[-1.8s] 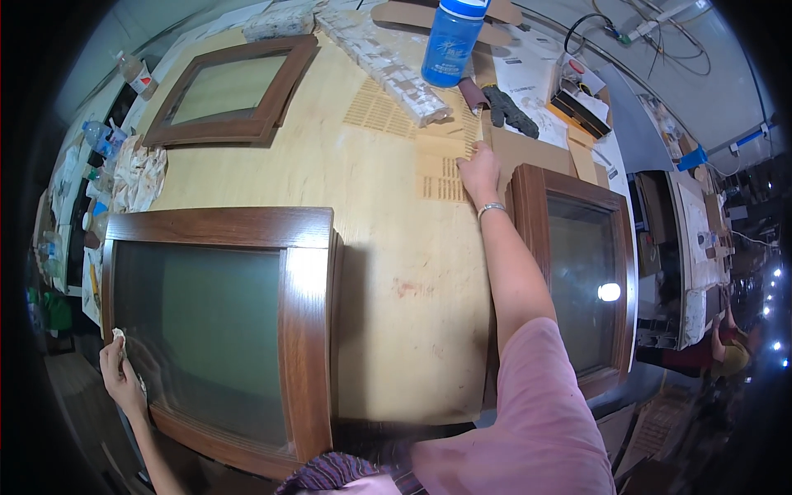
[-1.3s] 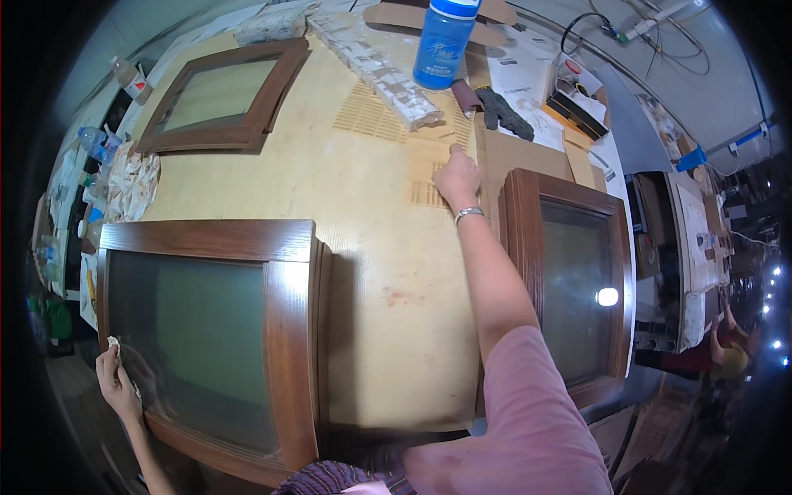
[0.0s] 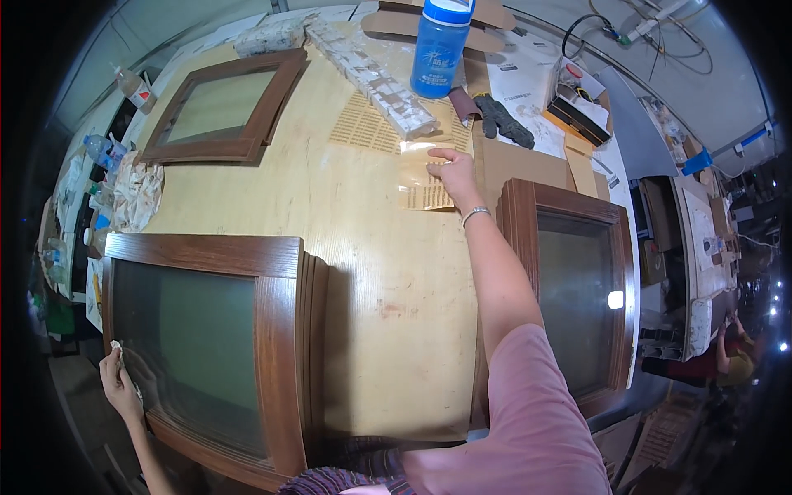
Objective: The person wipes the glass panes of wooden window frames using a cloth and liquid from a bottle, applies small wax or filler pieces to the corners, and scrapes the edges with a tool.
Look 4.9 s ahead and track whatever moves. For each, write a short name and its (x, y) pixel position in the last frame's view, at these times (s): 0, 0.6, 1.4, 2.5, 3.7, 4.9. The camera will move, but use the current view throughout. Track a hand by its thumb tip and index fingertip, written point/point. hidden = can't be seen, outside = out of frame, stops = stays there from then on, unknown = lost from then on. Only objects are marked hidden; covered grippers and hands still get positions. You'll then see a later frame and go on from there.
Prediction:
wooden frame with glass pane: (188, 353) (192, 352) (197, 352) (201, 346) (210, 346) (211, 346)
right hand: (428, 173)/(426, 155) (435, 164)/(435, 154) (435, 169)/(431, 170) (435, 176)/(437, 175) (442, 188)/(443, 188) (443, 177)/(453, 173)

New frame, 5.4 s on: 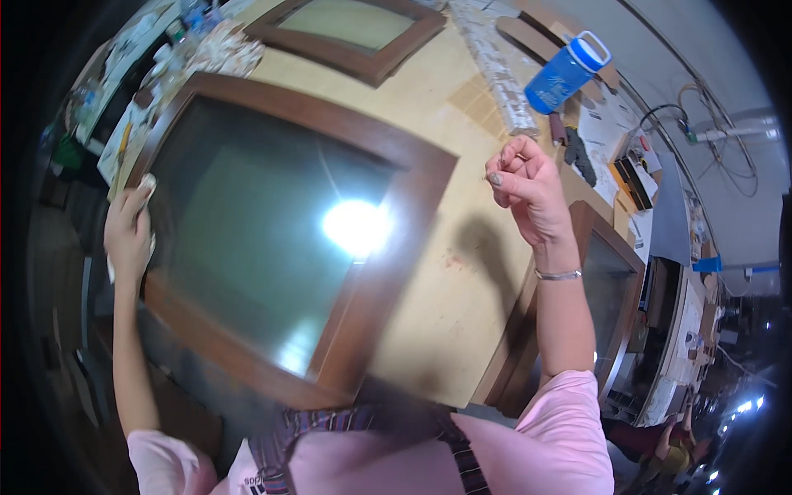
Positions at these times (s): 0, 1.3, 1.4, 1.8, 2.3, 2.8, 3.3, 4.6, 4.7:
wooden frame with glass pane: (266, 225) (244, 229) stops
stained white cloth: (144, 210) (165, 229) stops
small sticker strip: (486, 177) (329, 358) (329, 357) (329, 354) (336, 348) (348, 340) (333, 365) (338, 351) (338, 351)
left hand: (139, 206)/(145, 189) (164, 197)/(167, 184) stops
right hand: (491, 176)/(509, 160) (337, 354)/(340, 341) (337, 353)/(340, 339) (339, 350)/(343, 334) (345, 342)/(348, 336) (352, 342)/(362, 337) (337, 359)/(342, 344) (352, 347)/(353, 337) (352, 347)/(354, 339)

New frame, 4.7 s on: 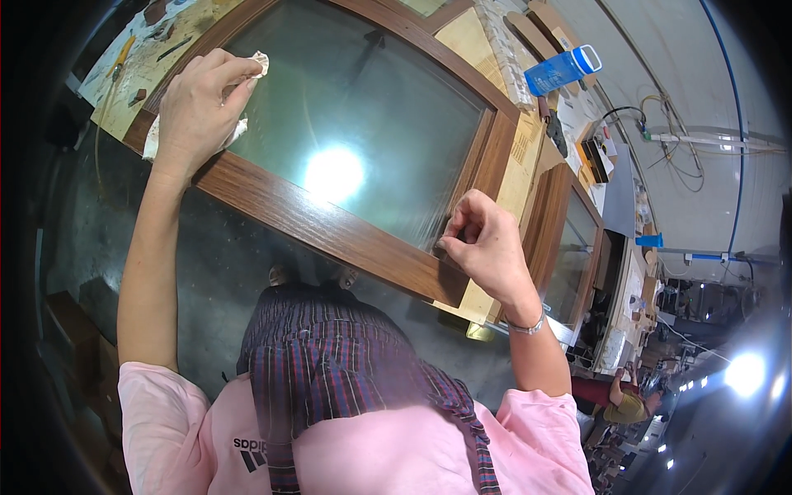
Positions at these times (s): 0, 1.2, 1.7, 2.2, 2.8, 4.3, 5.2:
left hand: (249, 79)/(253, 70) (250, 80)/(253, 69) (245, 81)/(251, 70) (244, 82)/(251, 72) (249, 80)/(252, 72) (240, 83)/(248, 74) (231, 90)/(243, 76)
right hand: (448, 239)/(461, 226) (444, 247)/(456, 231) (445, 245)/(462, 223) (445, 230)/(468, 206) (446, 209)/(466, 202) (435, 226)/(452, 199) (489, 181)/(496, 177)

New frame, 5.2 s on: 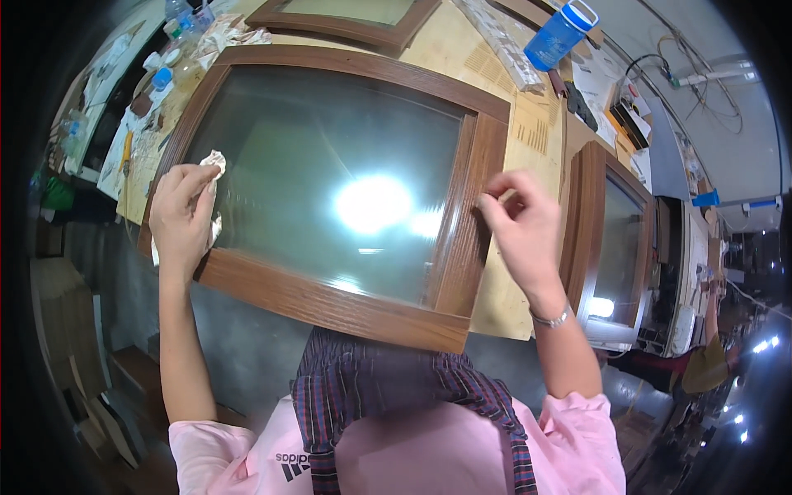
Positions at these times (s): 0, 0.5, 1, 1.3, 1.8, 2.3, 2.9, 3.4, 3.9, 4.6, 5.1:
wooden frame with glass pane: (328, 179) (318, 161) (307, 164) (329, 172) (346, 189) (537, 241) (625, 257) stops
stained white cloth: (208, 202) (235, 199) (243, 208) (207, 303) (200, 280) (241, 239) (545, 188) (531, 186) (492, 187) (481, 201) (481, 201)
left hand: (206, 187)/(212, 171) (231, 218)/(242, 196) (239, 235)/(247, 217) (190, 277)/(200, 279) (205, 264)/(209, 281) (257, 252)/(275, 214) (584, 175)/(581, 185) (578, 184)/(563, 178) (558, 190)/(546, 183) (452, 222)/(461, 210) (119, 238)/(136, 236)
right hand: (486, 200)/(492, 194) (434, 294)/(462, 200) (470, 208)/(500, 192) (476, 205)/(487, 197) (492, 200)/(503, 189) (555, 306)/(561, 295) (612, 318)/(611, 326) (607, 320)/(600, 329) (620, 334)/(614, 351) (540, 283)/(541, 272) (501, 281)/(499, 270)

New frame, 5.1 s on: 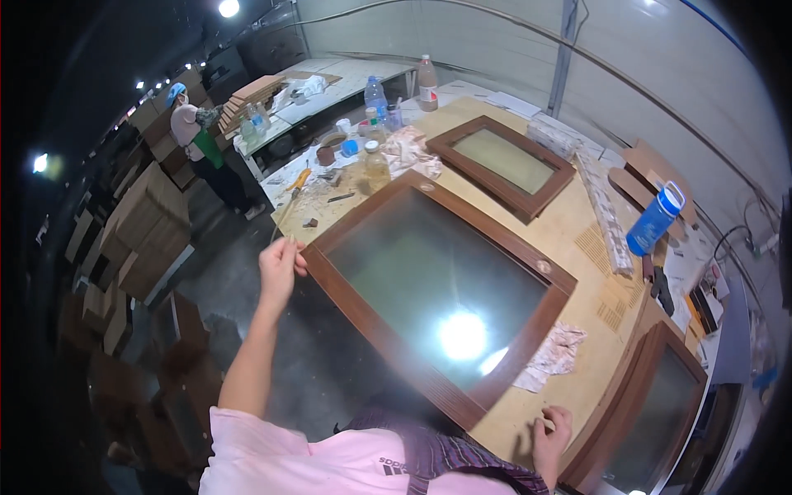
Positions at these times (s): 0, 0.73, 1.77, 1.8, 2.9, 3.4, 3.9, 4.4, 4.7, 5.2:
yellow-handled scraper: (298, 186) (312, 187) (403, 371) (431, 414) (605, 437) (597, 462) (567, 494) (535, 493) outside outside
left hand: (292, 238)/(303, 247) (308, 201)/(307, 195) (390, 373)/(408, 346) (425, 412)/(449, 389) (576, 449)/(582, 432) (557, 476)/(570, 455) outside/(535, 479) outside/(503, 480) outside/(498, 488) outside/(510, 492)
right hand: (540, 421)/(543, 412) outside (621, 465)/(624, 463) (631, 464)/(634, 462) (672, 435)/(681, 434) (672, 436)/(683, 433) (650, 435)/(664, 424) (642, 439)/(657, 427) (611, 454)/(629, 435) (597, 482)/(611, 458)

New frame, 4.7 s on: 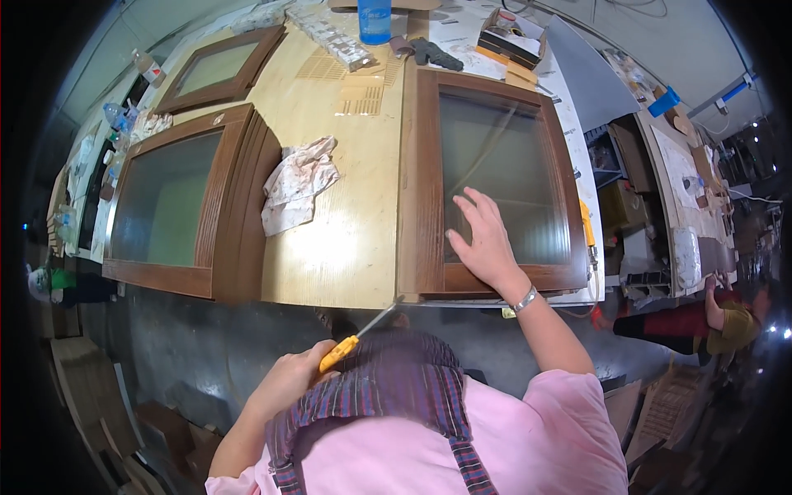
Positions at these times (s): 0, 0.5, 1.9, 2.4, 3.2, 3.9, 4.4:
yellow-handled scraper: (349, 344) (359, 344) (374, 346) (353, 347) (245, 328) (136, 325) (152, 312)
left hand: (339, 374)/(332, 346) (346, 372)/(344, 344) (361, 375)/(358, 346) (345, 375)/(342, 347) (258, 361)/(240, 333) (145, 351)/(137, 337) (151, 340)/(145, 316)
right hand: (452, 234)/(459, 201) (461, 276)/(450, 239) (467, 272)/(463, 264) (433, 301)/(444, 265) (388, 301)/(384, 275) (189, 255)/(184, 219) (212, 219)/(201, 187)

